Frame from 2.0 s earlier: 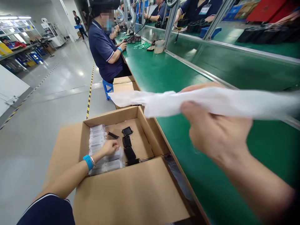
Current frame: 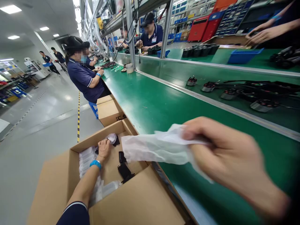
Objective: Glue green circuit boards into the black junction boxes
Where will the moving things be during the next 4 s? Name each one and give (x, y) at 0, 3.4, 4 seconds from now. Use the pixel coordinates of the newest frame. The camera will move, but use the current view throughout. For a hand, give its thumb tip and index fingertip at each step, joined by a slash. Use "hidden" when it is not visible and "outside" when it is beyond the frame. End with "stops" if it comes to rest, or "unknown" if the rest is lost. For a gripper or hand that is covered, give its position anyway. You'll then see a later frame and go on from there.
long white wrapping sleeve: (162, 146) outside outside
small white wrapping bag: (111, 138) (189, 138) (199, 120)
right hand: (192, 143)/(184, 144) (200, 139)/(201, 140) (196, 105)/(200, 104)

